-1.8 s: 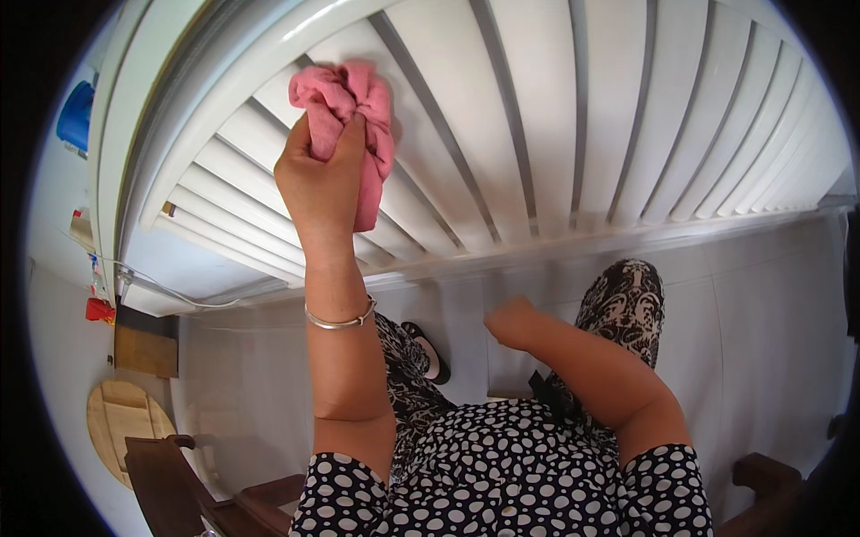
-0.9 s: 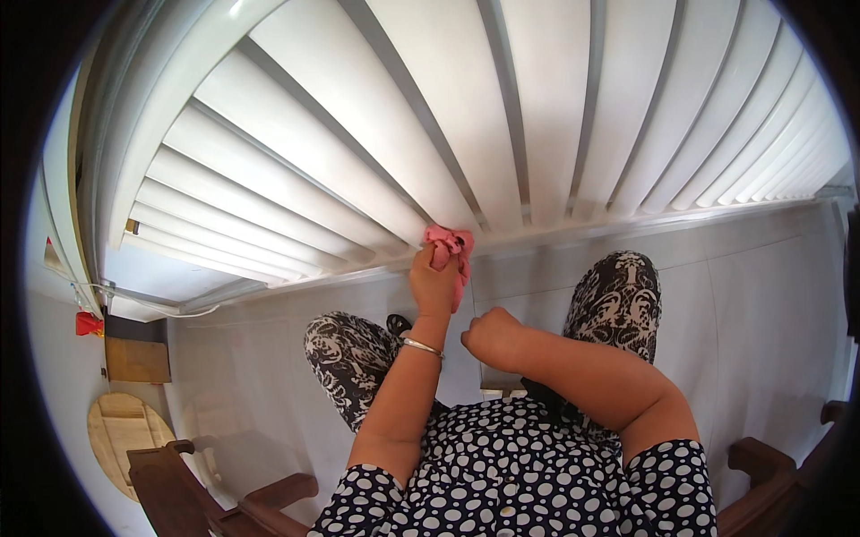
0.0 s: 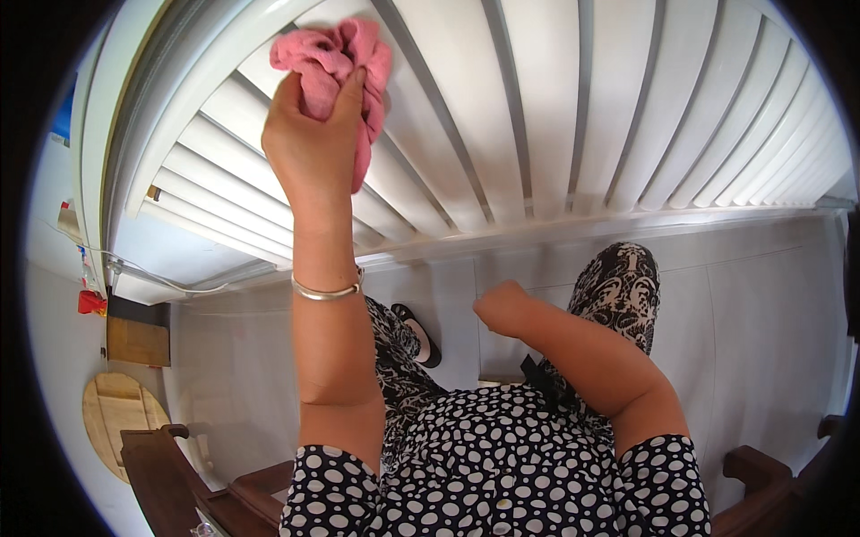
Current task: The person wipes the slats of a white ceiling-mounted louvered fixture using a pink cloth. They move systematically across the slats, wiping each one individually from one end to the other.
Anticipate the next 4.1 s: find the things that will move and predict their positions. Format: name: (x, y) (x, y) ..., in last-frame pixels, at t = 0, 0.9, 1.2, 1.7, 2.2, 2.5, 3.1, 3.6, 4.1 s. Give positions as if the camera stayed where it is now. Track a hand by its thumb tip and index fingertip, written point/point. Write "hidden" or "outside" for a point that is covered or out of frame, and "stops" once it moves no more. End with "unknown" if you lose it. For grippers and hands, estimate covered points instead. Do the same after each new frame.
pink cloth: (337, 78) (466, 240) (463, 232) (249, 102) (379, 204) (407, 231) (431, 252) (324, 156) (358, 184)
left hand: (355, 79)/(330, 83) (466, 244)/(457, 237) (461, 234)/(449, 223) (267, 114)/(237, 102) (383, 209)/(372, 210) (412, 233)/(401, 227) (434, 247)/(426, 240) (326, 152)/(314, 148) (361, 189)/(350, 181)

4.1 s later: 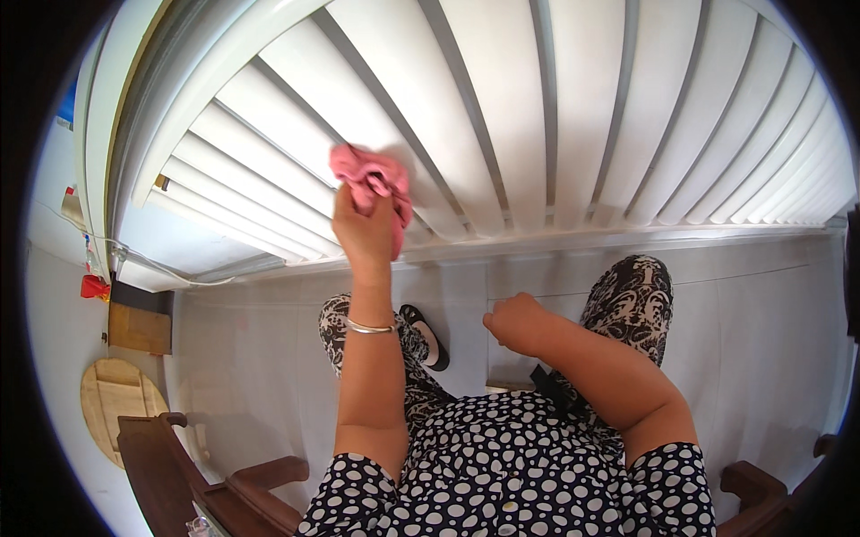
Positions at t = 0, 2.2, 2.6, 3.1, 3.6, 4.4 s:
pink cloth: (378, 183) (429, 237) (448, 253) (262, 131) (330, 191) (408, 247)
left hand: (380, 188)/(369, 179) (427, 239)/(422, 240) (448, 250)/(443, 246) (263, 146)/(254, 145) (332, 193)/(326, 188) (403, 246)/(397, 237)
right hand: (504, 329)/(501, 330) (509, 333)/(505, 329) (510, 330)/(507, 322) (514, 324)/(514, 311) (512, 332)/(510, 324) (514, 331)/(509, 324)

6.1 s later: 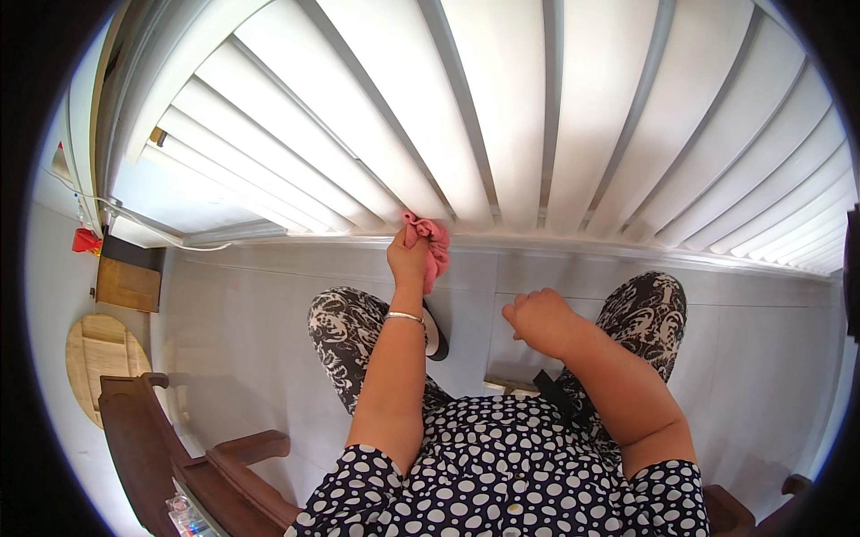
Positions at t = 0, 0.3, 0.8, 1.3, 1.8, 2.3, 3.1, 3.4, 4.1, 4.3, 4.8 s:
pink cloth: (427, 242) (422, 232) (276, 100) (387, 203) (420, 235) (399, 210) (416, 170) (448, 216) (396, 163) (281, 76) (365, 169)
left hand: (422, 231)/(418, 226) (413, 220)/(408, 218) (270, 90)/(266, 87) (381, 196)/(377, 191) (415, 227)/(410, 223) (389, 201)/(379, 195) (409, 175)/(400, 161) (443, 215)/(434, 209) (375, 162)/(365, 150) (267, 77)/(254, 71) (366, 162)/(349, 147)

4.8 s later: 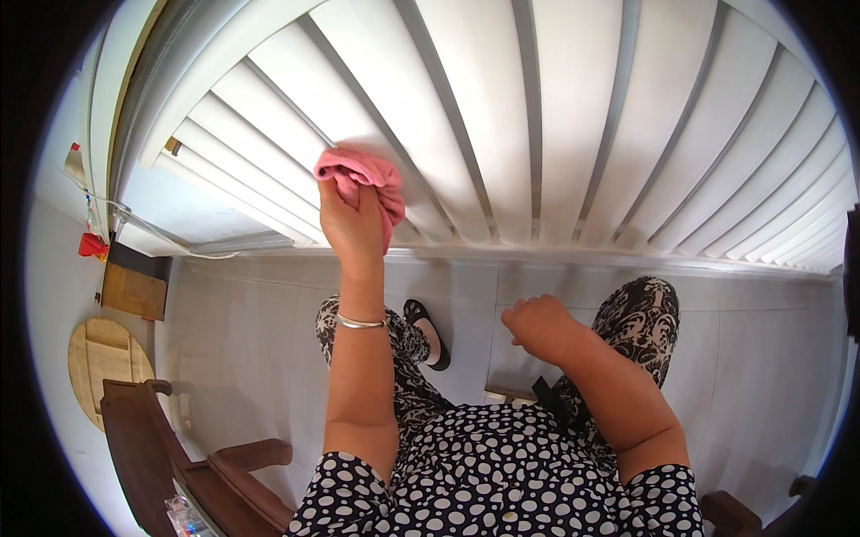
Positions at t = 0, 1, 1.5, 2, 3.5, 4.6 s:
pink cloth: (365, 184) (478, 263) (507, 279) (478, 273) (310, 65) (406, 201)
left hand: (366, 177)/(350, 163) (469, 259)/(464, 244) (493, 273)/(499, 261) (471, 257)/(481, 247) (514, 313)/(519, 292) (503, 329)/(506, 312)
right hand: (521, 338)/(517, 326) (516, 317)/(519, 304) (532, 237)/(529, 246) (498, 290)/(496, 256) (341, 64)/(288, 81) (413, 237)/(403, 232)

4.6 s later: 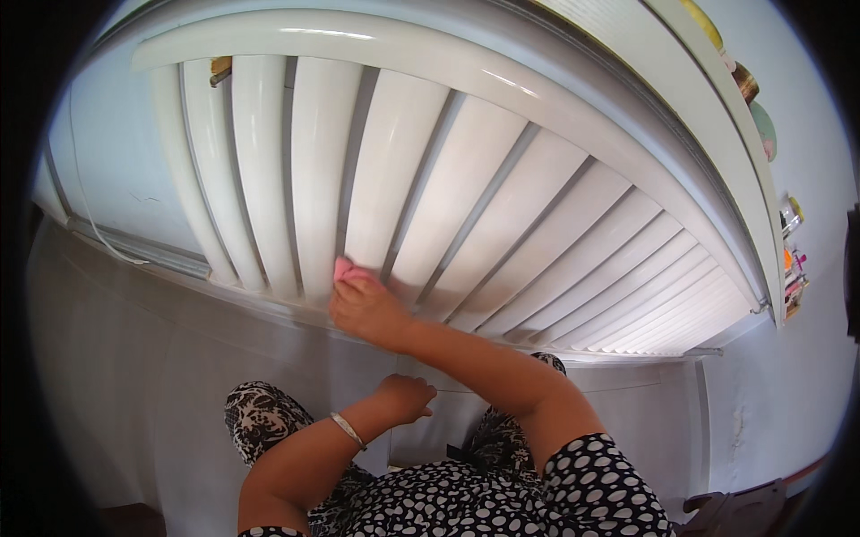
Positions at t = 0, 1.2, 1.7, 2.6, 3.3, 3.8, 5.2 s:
pink cloth: (352, 275) (348, 297) (357, 177) (353, 293) (385, 109) (347, 252) (405, 218)
left hand: (428, 415)/(427, 398) (429, 413)/(427, 413) (418, 399)/(413, 399) (419, 409)/(417, 407) (413, 407)/(413, 407) (415, 415)/(416, 409) (410, 410)/(408, 411)
right hand: (353, 318)/(342, 308) (354, 326)/(335, 318) (370, 214)/(337, 197) (362, 324)/(344, 317) (409, 132)/(351, 122) (342, 292)/(337, 288) (397, 261)/(389, 253)

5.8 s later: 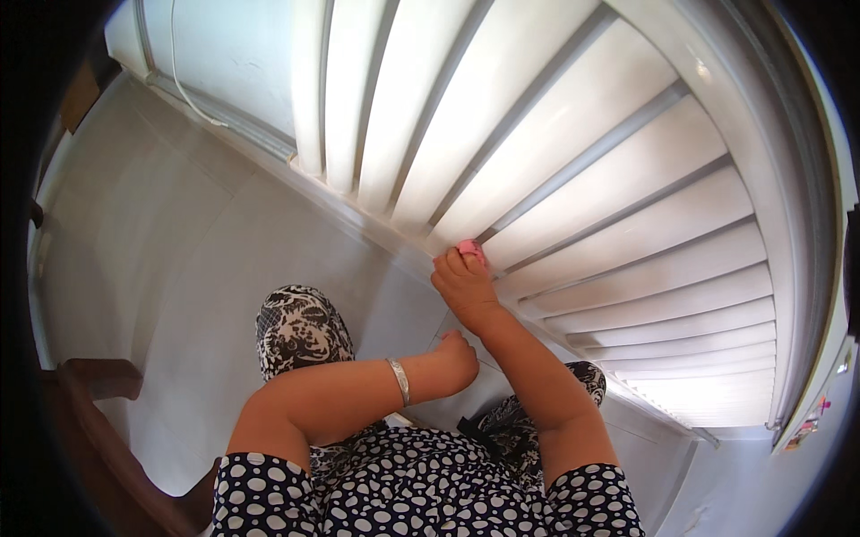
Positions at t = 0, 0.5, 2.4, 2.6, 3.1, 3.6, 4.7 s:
pink cloth: (468, 255) (684, 128) (597, 238) (528, 264) (506, 278) (710, 205) (499, 285)
right hand: (448, 285)/(441, 274) (677, 164)/(664, 122) (582, 267)/(570, 247) (516, 297)/(505, 280) (491, 307)/(485, 293) (708, 236)/(698, 199) (493, 308)/(484, 299)

